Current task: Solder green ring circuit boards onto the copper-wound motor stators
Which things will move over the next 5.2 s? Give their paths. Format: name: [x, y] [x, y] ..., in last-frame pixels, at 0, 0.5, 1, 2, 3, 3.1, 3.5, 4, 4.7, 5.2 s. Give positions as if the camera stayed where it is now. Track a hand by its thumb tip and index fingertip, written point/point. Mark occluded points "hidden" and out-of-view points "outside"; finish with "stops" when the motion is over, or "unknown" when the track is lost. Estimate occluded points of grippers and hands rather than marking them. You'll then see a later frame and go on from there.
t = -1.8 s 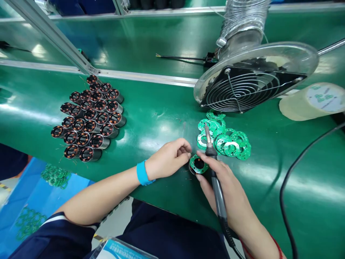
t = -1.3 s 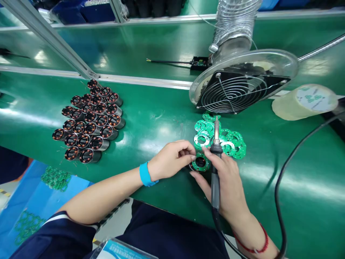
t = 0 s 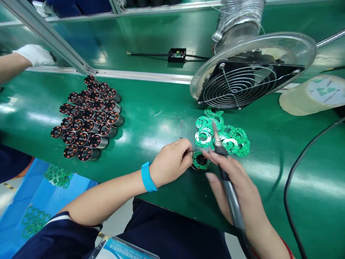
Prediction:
soldering iron: [227, 183] [217, 171] [222, 183] [250, 195] [234, 191] [234, 192] [245, 185] [244, 188] [228, 191] [244, 192]
motor stator with green ring board: [200, 160] [201, 161] [203, 164] [206, 163] [200, 179] [202, 181] hidden hidden hidden hidden
left hand: [187, 153]/[188, 157] [189, 155]/[191, 160] [195, 152]/[194, 156] [191, 151]/[192, 159] [191, 162]/[202, 168] [193, 165]/[204, 166] [186, 165]/[203, 152] [198, 172]/[199, 149] [185, 172]/[197, 156] [200, 175]/[203, 161]
right hand: [206, 173]/[206, 153] [196, 166]/[200, 145] [202, 168]/[198, 152] [228, 188]/[241, 169] [210, 172]/[210, 160] [212, 171]/[208, 165] [214, 169]/[220, 157] [208, 173]/[216, 159] [212, 174]/[204, 167] [208, 185]/[223, 161]

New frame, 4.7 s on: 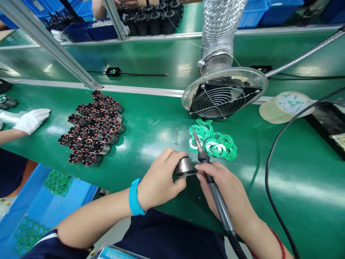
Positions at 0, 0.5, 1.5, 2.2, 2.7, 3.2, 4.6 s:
soldering iron: [213, 187] [225, 187] [231, 182] [318, 148] [295, 157] [275, 166] [221, 176]
motor stator with green ring board: [185, 168] [192, 176] [189, 177] [168, 105] [158, 66] stops
copper-wound motor stator: [116, 107] [116, 107] [116, 107] [116, 107] [116, 107] [120, 113] [177, 165]
left hand: [179, 174]/[189, 159] [192, 176]/[194, 164] [192, 185]/[193, 167] [168, 110]/[167, 106] [164, 74]/[156, 76] [122, 109]/[121, 105] [176, 174]/[181, 170]
right hand: [201, 174]/[194, 168] [198, 184]/[208, 162] [210, 173]/[210, 161] [297, 139]/[299, 129] unknown

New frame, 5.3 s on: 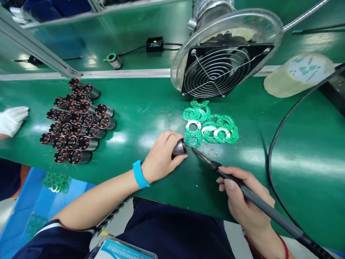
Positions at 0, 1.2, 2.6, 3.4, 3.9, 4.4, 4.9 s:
soldering iron: [243, 189] [243, 189] [196, 166] [226, 177] [210, 170] [197, 164] [194, 176]
copper-wound motor stator: [180, 148] [181, 147] [181, 158] [181, 154] [181, 154] stops
left hand: [184, 152]/[185, 141] [184, 151]/[186, 141] [171, 150]/[173, 154] [170, 150]/[171, 152] [168, 149]/[169, 151] [171, 153]/[172, 153] [181, 154]/[178, 154]
right hand: [224, 177]/[218, 171] [219, 178]/[222, 165] [179, 164]/[177, 147] [207, 171]/[202, 152] unknown

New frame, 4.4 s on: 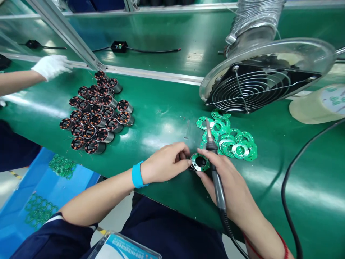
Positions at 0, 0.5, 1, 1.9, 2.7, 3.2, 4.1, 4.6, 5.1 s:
soldering iron: [217, 176] [216, 188] [254, 199] [214, 184] [227, 197] [250, 215] [225, 182] [246, 190] [254, 195]
copper-wound motor stator: [198, 163] [199, 165] [200, 164] [199, 164] [198, 164] [200, 165] [202, 167] [203, 164] [200, 179]
green ring circuit board: [200, 163] [200, 168] [201, 164] [200, 164] [199, 163] [201, 165] [203, 168] [204, 172] [201, 181]
left hand: [187, 160]/[188, 160] [198, 162]/[196, 162] [188, 159]/[191, 163] [187, 159]/[191, 161] [188, 161]/[189, 163] [185, 159]/[188, 162] [201, 167]/[203, 158] [193, 169]/[204, 150] [200, 179]/[206, 168]
right hand: [199, 167]/[196, 150] [199, 173]/[196, 157] [227, 187]/[228, 170] [204, 173]/[194, 153] [208, 179]/[204, 163] [233, 205]/[224, 191] [201, 172]/[204, 156] [219, 170]/[219, 160] [216, 178]/[225, 161]

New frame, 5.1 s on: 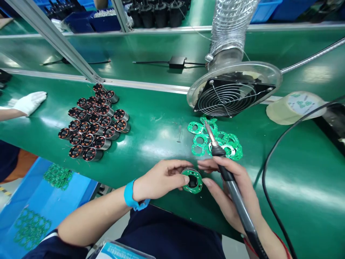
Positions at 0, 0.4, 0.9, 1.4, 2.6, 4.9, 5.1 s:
soldering iron: [233, 187] [219, 193] [226, 182] [219, 189] [258, 174] hidden [218, 164]
copper-wound motor stator: [191, 179] [184, 172] [188, 167] [196, 176] [187, 148] [133, 65] [133, 65]
green ring circuit board: [192, 181] [187, 177] [190, 173] [196, 176] [188, 148] [131, 60] [131, 60]
copper-wound motor stator: [122, 126] [122, 126] [122, 126] [122, 126] [122, 126] [133, 136] [165, 149]
left hand: [190, 178]/[197, 169] [184, 178]/[190, 163] [186, 176]/[190, 157] [197, 178]/[198, 170] [189, 156]/[187, 144] [139, 141]/[140, 140] [161, 156]/[165, 148]
right hand: [204, 176]/[208, 160] [204, 177]/[194, 173] [200, 173]/[203, 158] [192, 185]/[201, 162] [232, 165]/[233, 149] unknown

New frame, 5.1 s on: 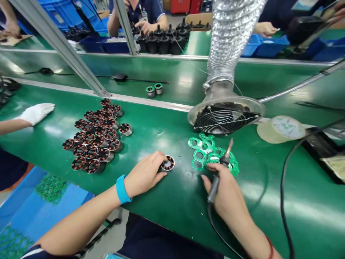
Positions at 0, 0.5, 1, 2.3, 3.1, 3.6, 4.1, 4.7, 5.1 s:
soldering iron: [217, 180] [207, 189] [209, 179] [238, 204] [235, 204] [234, 203] [232, 203] [211, 193] [213, 185]
copper-wound motor stator: [167, 164] [179, 181] [174, 173] [181, 172] stops
left hand: [163, 170]/[167, 162] [181, 190]/[185, 173] [174, 180]/[180, 165] [183, 178]/[186, 166] [184, 177]/[187, 167] [185, 176]/[187, 166] [184, 176]/[186, 165] stops
right hand: [204, 173]/[206, 164] [194, 182]/[193, 170] [202, 173]/[200, 163] [217, 191]/[215, 185] [216, 193]/[215, 186] [214, 193]/[214, 185] [213, 192]/[212, 184] [198, 184]/[193, 169] [200, 179]/[199, 165]

